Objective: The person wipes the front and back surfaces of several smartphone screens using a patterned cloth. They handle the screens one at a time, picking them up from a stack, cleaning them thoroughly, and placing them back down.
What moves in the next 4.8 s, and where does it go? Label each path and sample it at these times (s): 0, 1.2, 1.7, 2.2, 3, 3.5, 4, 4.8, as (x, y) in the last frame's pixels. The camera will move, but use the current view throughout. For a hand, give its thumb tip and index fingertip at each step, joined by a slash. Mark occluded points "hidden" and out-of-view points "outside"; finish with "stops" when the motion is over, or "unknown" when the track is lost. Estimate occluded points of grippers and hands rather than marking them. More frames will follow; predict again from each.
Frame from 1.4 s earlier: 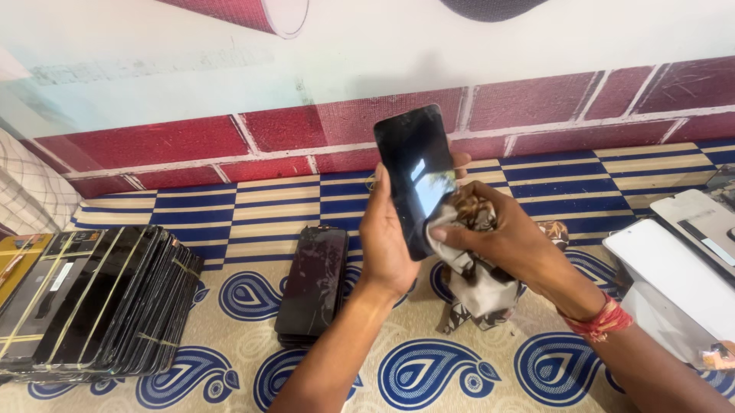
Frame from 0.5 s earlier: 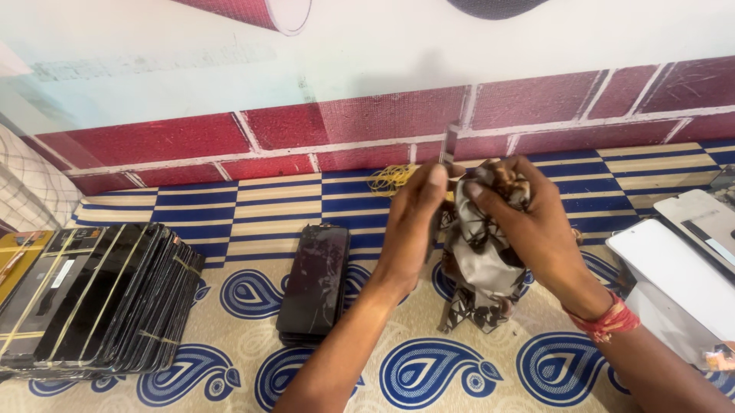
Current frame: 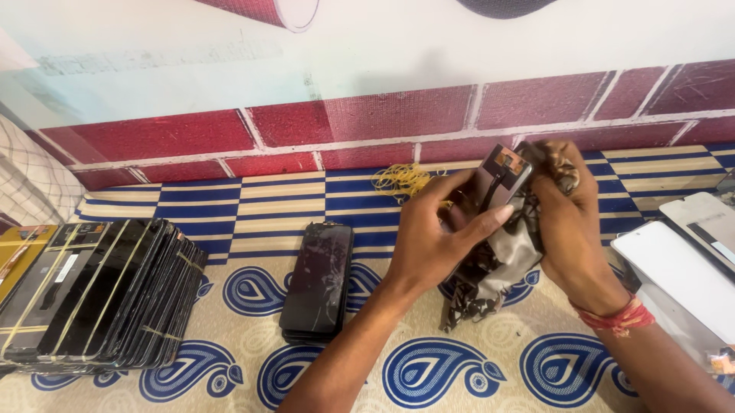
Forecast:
black phone screen with silver back: (494, 189) (424, 179) (413, 178) (444, 182) (410, 175) (455, 176) (461, 178) (459, 193)
patterned cloth: (500, 247) (488, 253) (479, 257) (481, 250) (473, 265) (492, 238) (496, 233) (506, 228)
left hand: (505, 218)/(486, 181) (395, 156)/(439, 147) (379, 165)/(432, 148) (415, 171)/(473, 172) (384, 156)/(429, 158) (472, 197)/(419, 139) (471, 196)/(428, 147) (414, 172)/(469, 197)
right hand: (534, 180)/(531, 161) (461, 212)/(472, 204) (435, 232)/(461, 201) (473, 217)/(477, 188) (467, 242)/(448, 208) (512, 167)/(495, 159) (512, 165)/(507, 160) (524, 158)/(522, 151)

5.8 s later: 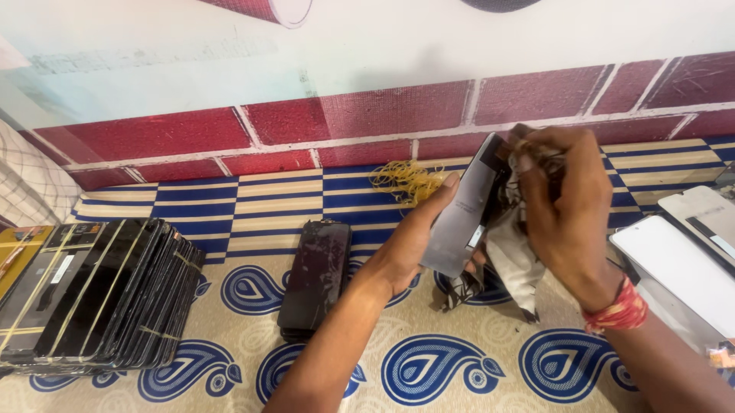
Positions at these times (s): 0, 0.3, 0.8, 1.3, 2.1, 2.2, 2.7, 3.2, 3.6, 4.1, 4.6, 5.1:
black phone screen with silver back: (465, 206) (458, 206) (447, 187) (441, 184) (427, 176) (423, 173) (433, 180) (455, 189) (459, 189) (440, 176) (428, 169) (468, 188)
patterned cloth: (513, 229) (504, 237) (490, 254) (490, 252) (493, 247) (492, 246) (498, 239) (507, 239) (504, 241) (496, 262) (492, 253) (496, 251)
left hand: (449, 180)/(488, 211) (448, 178)/(486, 195) (411, 170)/(459, 191) (401, 171)/(448, 178) (396, 163)/(442, 183) (394, 157)/(442, 182) (401, 159)/(450, 159) (414, 168)/(473, 177) (424, 169)/(480, 179) (402, 170)/(422, 153) (390, 162)/(451, 165) (436, 187)/(475, 176)
right hand: (529, 161)/(539, 143) (490, 177)/(499, 152) (440, 249)/(424, 222) (442, 251)/(431, 227) (445, 264)/(429, 242) (450, 267)/(433, 245) (498, 183)/(499, 164) (502, 177)/(505, 153) (498, 187)/(495, 160) (461, 231)/(453, 206) (442, 262)/(425, 238) (485, 192)/(487, 168)

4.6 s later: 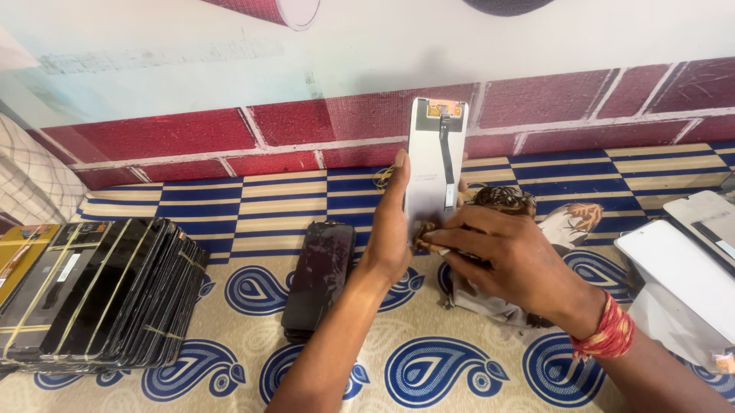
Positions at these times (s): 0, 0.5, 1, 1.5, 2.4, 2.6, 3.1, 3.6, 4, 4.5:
black phone screen with silver back: (435, 170) (476, 189) (472, 199) (424, 164) (447, 207) (443, 218) (419, 186) (398, 204) (389, 209) (367, 212)
patterned cloth: (500, 255) (504, 252) (510, 235) (499, 255) (516, 259) (515, 262) (501, 264) (496, 284) stops
left hand: (398, 162)/(458, 166) (444, 188)/(482, 177) (449, 185)/(500, 196) (385, 160)/(441, 152) (439, 252)/(449, 176) (421, 255)/(448, 185) (382, 177)/(364, 136) (388, 174)/(361, 155) (407, 172)/(378, 166) (389, 183)/(359, 151)
right hand: (448, 263)/(432, 239) (493, 194)/(495, 170) (517, 171)/(523, 153) (437, 266)/(421, 250) (509, 170)/(490, 193) (488, 193)/(476, 205) (479, 199)/(469, 198) (452, 233)/(447, 225) (433, 260)/(426, 247) (424, 274)/(414, 256)

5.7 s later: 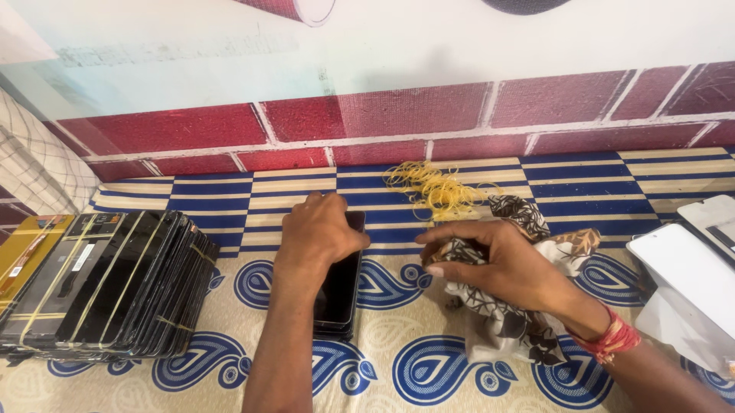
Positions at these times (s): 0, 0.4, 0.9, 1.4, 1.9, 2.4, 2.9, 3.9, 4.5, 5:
black phone screen with silver back: (340, 275) (341, 284) (341, 295) (337, 286) (333, 278) stops
patterned cloth: (511, 287) (511, 286) (515, 284) (518, 289) (556, 291) (591, 284) (616, 279) (611, 284) stops
black phone screen with silver back: (714, 225) (714, 225) (714, 225) (714, 225) (714, 225) (714, 225) (714, 225) outside outside (701, 230)
left hand: (367, 243)/(340, 215) (362, 247)/(343, 227) (356, 253)/(341, 228) (404, 248)/(379, 191) (505, 248)/(508, 194) (570, 290)/(548, 190) (556, 295)/(589, 227) (569, 315)/(633, 270) (569, 319)/(631, 271) (602, 296)/(580, 260)
right hand: (431, 273)/(417, 242) (428, 267)/(415, 256) (426, 293)/(420, 232) (444, 253)/(450, 225) (520, 222)/(529, 201) (558, 203)/(577, 220) (589, 196)/(599, 202) (685, 220)/(728, 185) (661, 197)/(680, 184) (634, 163)/(631, 159)

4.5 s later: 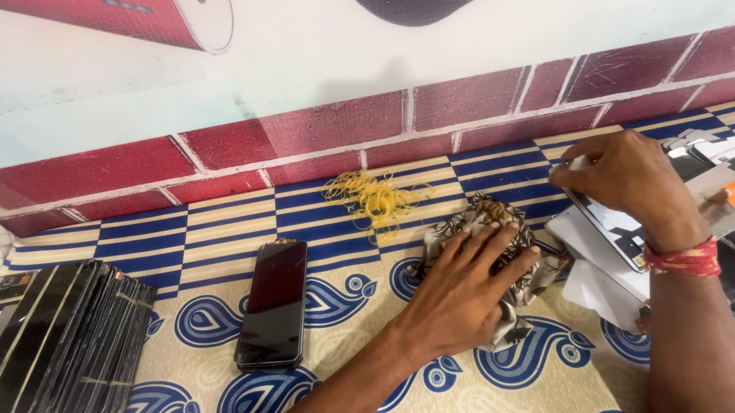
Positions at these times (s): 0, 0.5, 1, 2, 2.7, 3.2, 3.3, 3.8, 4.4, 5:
patterned cloth: (491, 262) (491, 262) (491, 262) (491, 262) (491, 262) (460, 274) (453, 245) (419, 246) (400, 237) (429, 249)
black phone screen with silver back: (611, 218) (533, 215) (494, 212) hidden (324, 241) (329, 223) (330, 223) (314, 259) (323, 250) (318, 242)
left hand: (495, 305)/(535, 251) (513, 279)/(496, 248) (521, 307)/(468, 193) (367, 187)/(468, 216) (333, 180)/(421, 187) (340, 182)/(394, 177) (347, 182)/(400, 179) (391, 196)/(439, 211) (373, 191)/(422, 195) (370, 188)/(425, 190)
right hand: (557, 180)/(572, 166) (522, 155)/(523, 151) (510, 131)/(473, 153) (491, 159)/(447, 147) (462, 180)/(485, 178) (455, 234)/(449, 192) (475, 197)/(473, 161) (440, 199)/(443, 163) (428, 223)/(405, 179) (466, 192)/(440, 168)

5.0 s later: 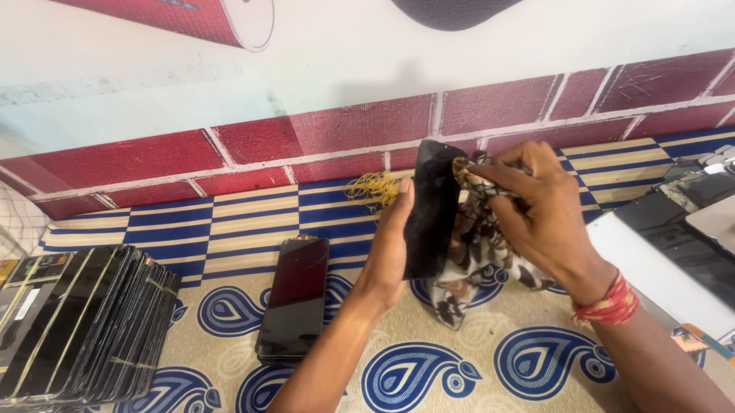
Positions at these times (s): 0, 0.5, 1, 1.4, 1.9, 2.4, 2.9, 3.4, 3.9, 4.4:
patterned cloth: (482, 241) (442, 228) (433, 247) (441, 259) (472, 246) (472, 245) (460, 266) (471, 241) (444, 246) (482, 241)
black phone screen with silver back: (433, 210) (415, 206) (408, 198) (421, 208) (436, 213) (441, 219) (431, 204) (435, 217) (424, 198) (435, 215)
left hand: (405, 184)/(457, 190) (385, 178)/(434, 176) (376, 175)/(424, 181) (394, 184)/(421, 168) (411, 191)/(433, 176) (424, 195)/(470, 206) (391, 187)/(436, 186) (399, 193)/(450, 200) (378, 182)/(432, 191) (403, 187)/(457, 204)
right hand: (499, 194)/(475, 169) (441, 240)/(428, 189) (449, 253)/(402, 221) (454, 222)/(417, 192) (484, 207)/(442, 164) (506, 200)/(461, 150) (471, 238)/(416, 216) (481, 192)/(441, 176) (437, 262)/(408, 221) (483, 205)/(460, 159)

